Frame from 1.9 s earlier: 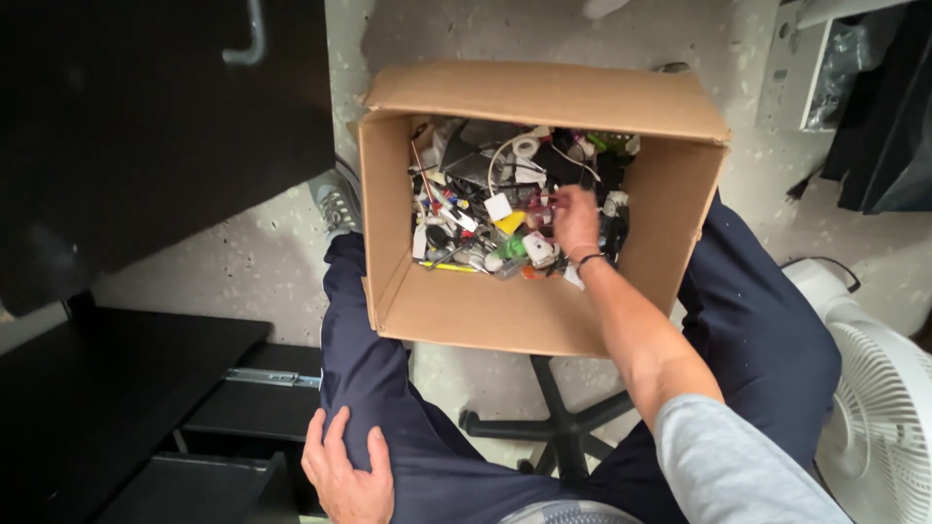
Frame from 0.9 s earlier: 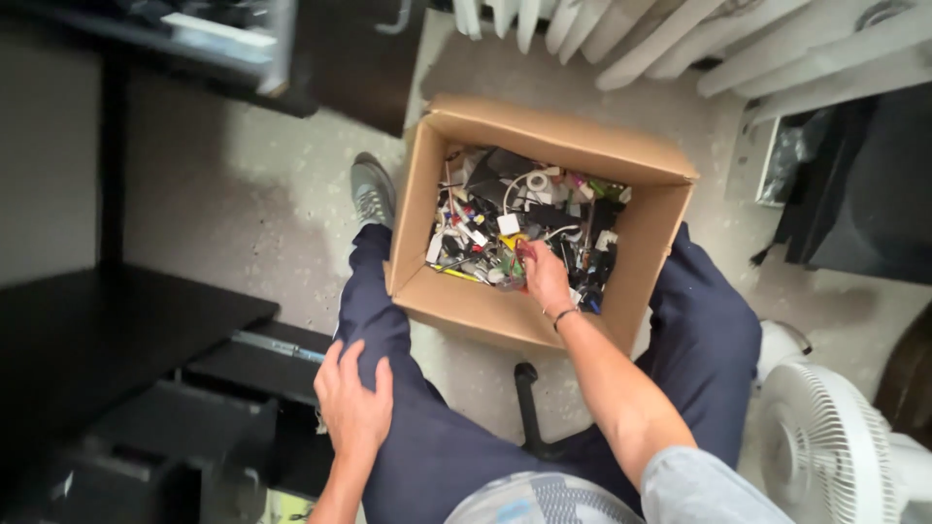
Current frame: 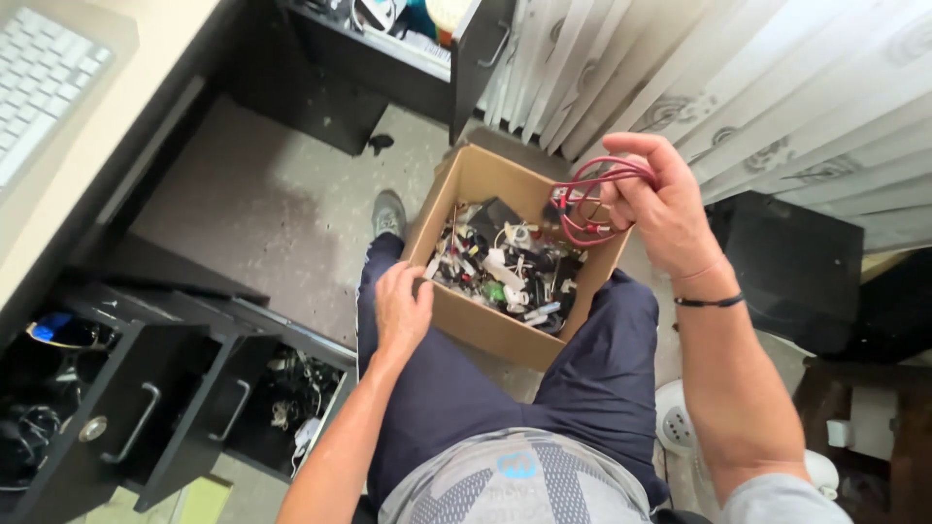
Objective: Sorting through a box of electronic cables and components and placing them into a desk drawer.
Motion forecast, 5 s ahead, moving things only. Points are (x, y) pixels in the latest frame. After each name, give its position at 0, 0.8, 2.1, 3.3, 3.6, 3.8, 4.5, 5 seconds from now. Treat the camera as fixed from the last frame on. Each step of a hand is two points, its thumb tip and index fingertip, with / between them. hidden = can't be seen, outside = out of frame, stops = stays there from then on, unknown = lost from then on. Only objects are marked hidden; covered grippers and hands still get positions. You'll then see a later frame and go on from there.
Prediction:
coiled red cable: (594, 196) (710, 66) (553, 294) (527, 292) (533, 272) (526, 283) (540, 295) (532, 300)
bundled black cable with beige plug: hidden (513, 286) (514, 241) (475, 217) (485, 224) (465, 213) (519, 266) (508, 277)
left hand: (429, 285)/(424, 273) (522, 270)/(520, 271) (518, 233)/(502, 220) (475, 208)/(460, 203) (494, 235)/(476, 186) (481, 209)/(474, 196) (527, 280)/(524, 254) (510, 285)/(519, 285)
right hand: (621, 175)/(608, 140) outside/(830, 24) (559, 258)/(558, 235) (532, 262)/(525, 262) (547, 233)/(538, 220) (528, 256)/(518, 240) (540, 251)/(536, 265) (525, 269)/(527, 273)

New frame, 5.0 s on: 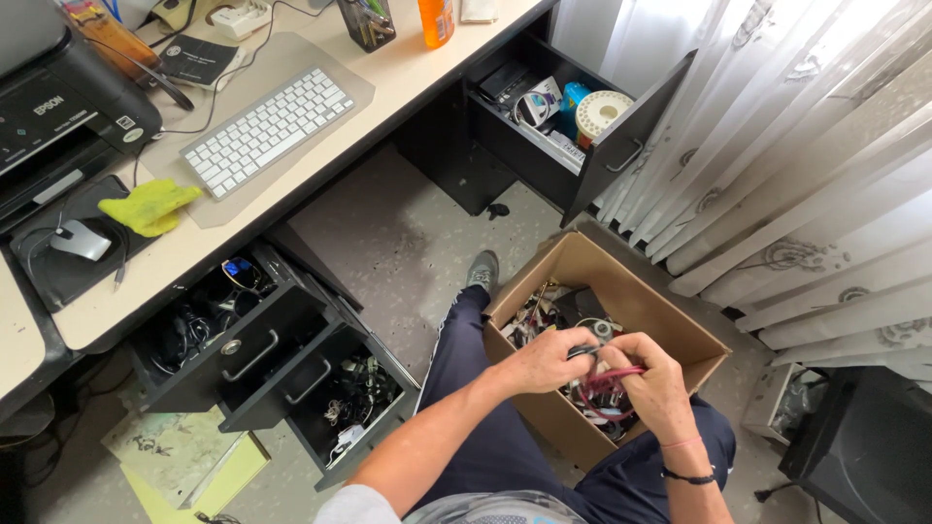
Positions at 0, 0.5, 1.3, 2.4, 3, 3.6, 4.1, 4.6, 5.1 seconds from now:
coiled red cable: (604, 384) (583, 407) (502, 440) (538, 421) (489, 426) (467, 364) (443, 336) (417, 348) (359, 418)
bundled black cable with beige plug: (587, 354) (562, 289) (478, 396) (331, 403) (359, 386) hidden hidden hidden hidden
left hand: (587, 361)/(596, 365) (563, 300)/(577, 288) (490, 401)/(496, 389) (313, 377)/(343, 396) (354, 404)/(351, 384) (411, 383)/(438, 379) (410, 360)/(419, 337) (416, 354)/(422, 350) (349, 423)/(358, 423)
right hand: (605, 353)/(606, 357) (589, 372)/(581, 374) (491, 398)/(485, 401) (535, 380)/(528, 375) (495, 413)/(473, 388) (485, 338)/(471, 345) (469, 329)/(441, 328) (430, 356)/(415, 352) (472, 378)/(469, 365)

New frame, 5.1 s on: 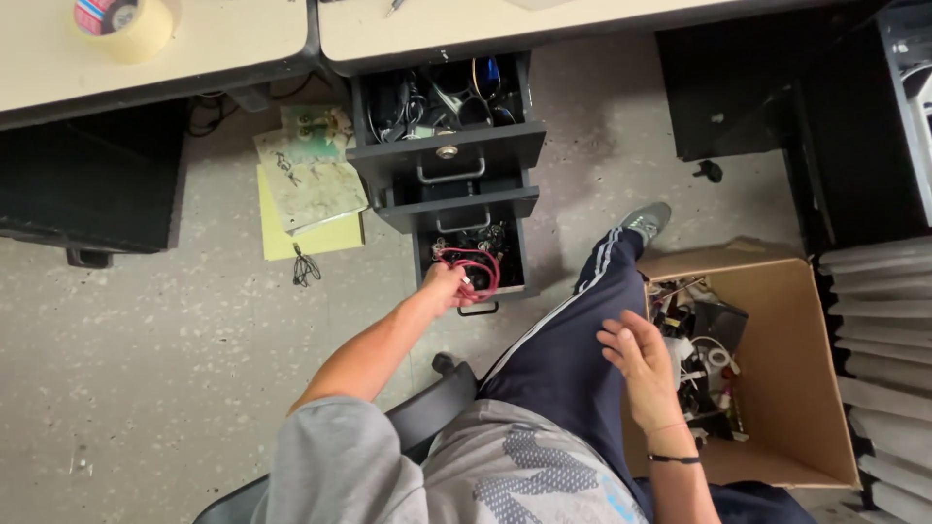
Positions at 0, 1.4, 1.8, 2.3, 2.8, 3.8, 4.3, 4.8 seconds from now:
coiled red cable: (470, 272) hidden hidden hidden hidden hidden hidden (503, 247)
white adapter with short white cables: hidden (693, 354) (693, 354) (693, 354) (722, 337) (696, 339) (687, 373) (805, 406)
left hand: (461, 271)/(467, 276) (630, 305)/(632, 285) (645, 300)/(648, 284) (655, 305)/(659, 290) (654, 305)/(659, 291) (652, 302)/(655, 289) (652, 301)/(653, 290) (688, 340)/(712, 308)
right hand: (626, 332)/(623, 315) (650, 396)/(649, 392) (649, 384)/(647, 383) (664, 376)/(668, 383) (746, 382)/(734, 383) (681, 354)/(672, 339) (672, 367)/(679, 368) (783, 418)/(785, 393)

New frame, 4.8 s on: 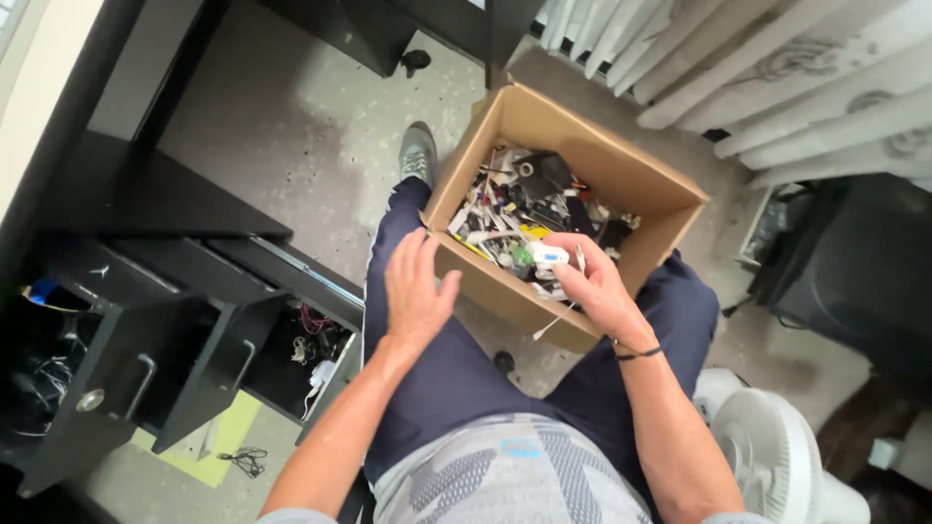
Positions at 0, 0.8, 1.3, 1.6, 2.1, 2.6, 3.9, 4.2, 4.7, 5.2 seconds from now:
white adapter with short white cables: (549, 255) (587, 307) (519, 342) (499, 351) (492, 353) (444, 355) (104, 411) (16, 360) (84, 367) (95, 338)
left hand: (459, 273)/(439, 238) (456, 339)/(462, 327) (438, 320)/(430, 307) (447, 340)/(440, 322) (476, 367)/(474, 330) (471, 358)/(489, 350) outside outside (58, 441)/(63, 425) (85, 362)/(48, 357)
right hand: (555, 270)/(547, 242) (586, 310)/(592, 292) (529, 336)/(541, 329) (511, 341)/(521, 327) (511, 340)/(518, 326) (487, 301)/(468, 301) (544, 284)/(538, 279) (531, 291)/(525, 287) stops

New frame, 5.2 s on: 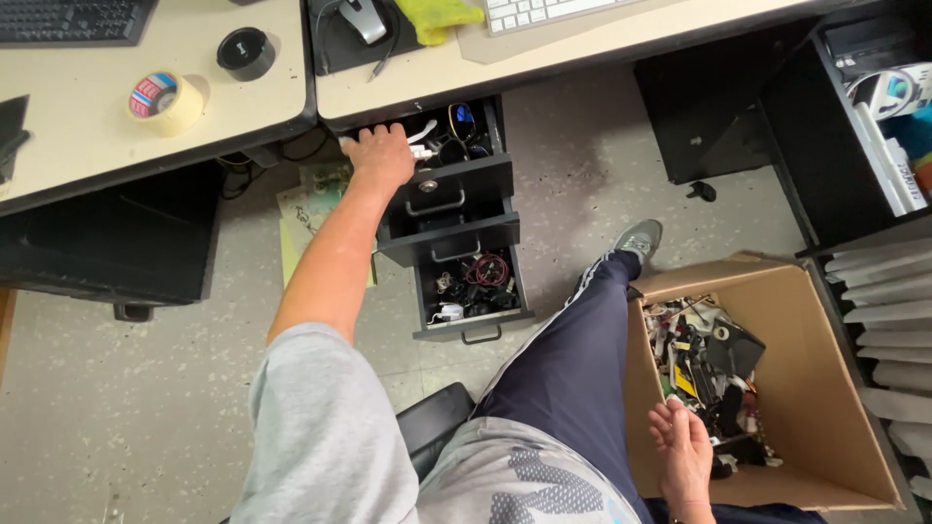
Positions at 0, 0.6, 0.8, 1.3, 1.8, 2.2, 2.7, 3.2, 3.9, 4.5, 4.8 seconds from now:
white adapter with short white cables: (418, 150) (409, 154) (425, 157) (407, 153) (393, 151) (420, 149) (426, 156) (436, 159) (436, 160) (439, 161) (421, 158)
left hand: (411, 156)/(395, 135) (372, 110)/(364, 141) (355, 109)/(370, 145) (378, 124)/(389, 152) (383, 163)/(379, 158) (378, 156)/(380, 169) (378, 154)/(371, 144) (411, 158)/(406, 156) (421, 172)/(412, 173) (437, 166)/(398, 169) (406, 177)/(392, 176)
right hand: (681, 408)/(669, 401) (674, 405)/(660, 400) (673, 406)/(660, 400) (673, 407)/(659, 400) (665, 407)/(655, 399) (672, 408)/(659, 402) (668, 409)/(656, 403) (662, 414)/(653, 407) (665, 410)/(654, 403) stops

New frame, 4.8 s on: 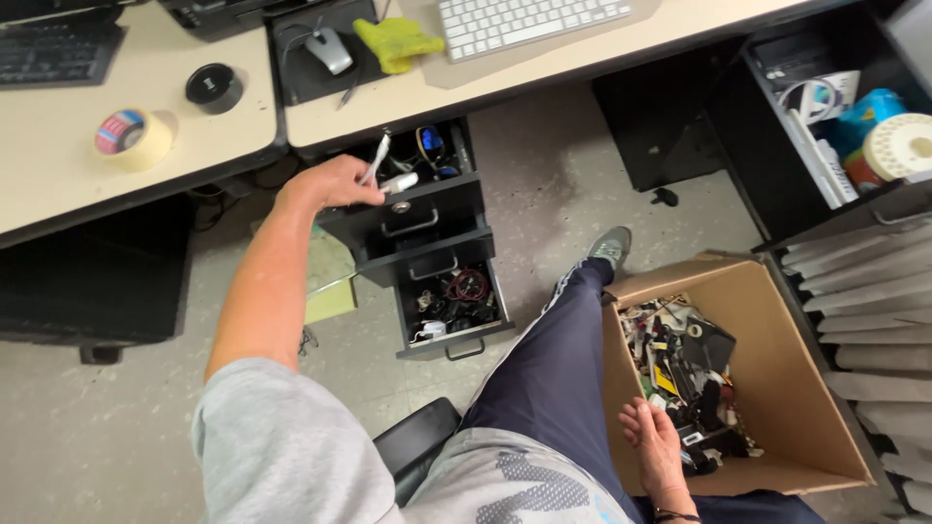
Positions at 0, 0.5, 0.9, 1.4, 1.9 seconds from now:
white adapter with short white cables: (395, 179) (379, 164) (464, 288) (455, 295) (455, 295)
left hand: (381, 197)/(366, 198) (378, 207)/(361, 204) (443, 303)/(445, 302) (465, 326)/(458, 334) (578, 342)/(589, 304)
right hand: (643, 405)/(634, 400) (642, 406)/(633, 402) (641, 409)/(633, 405) (632, 406)/(627, 402) (610, 412)/(605, 408)

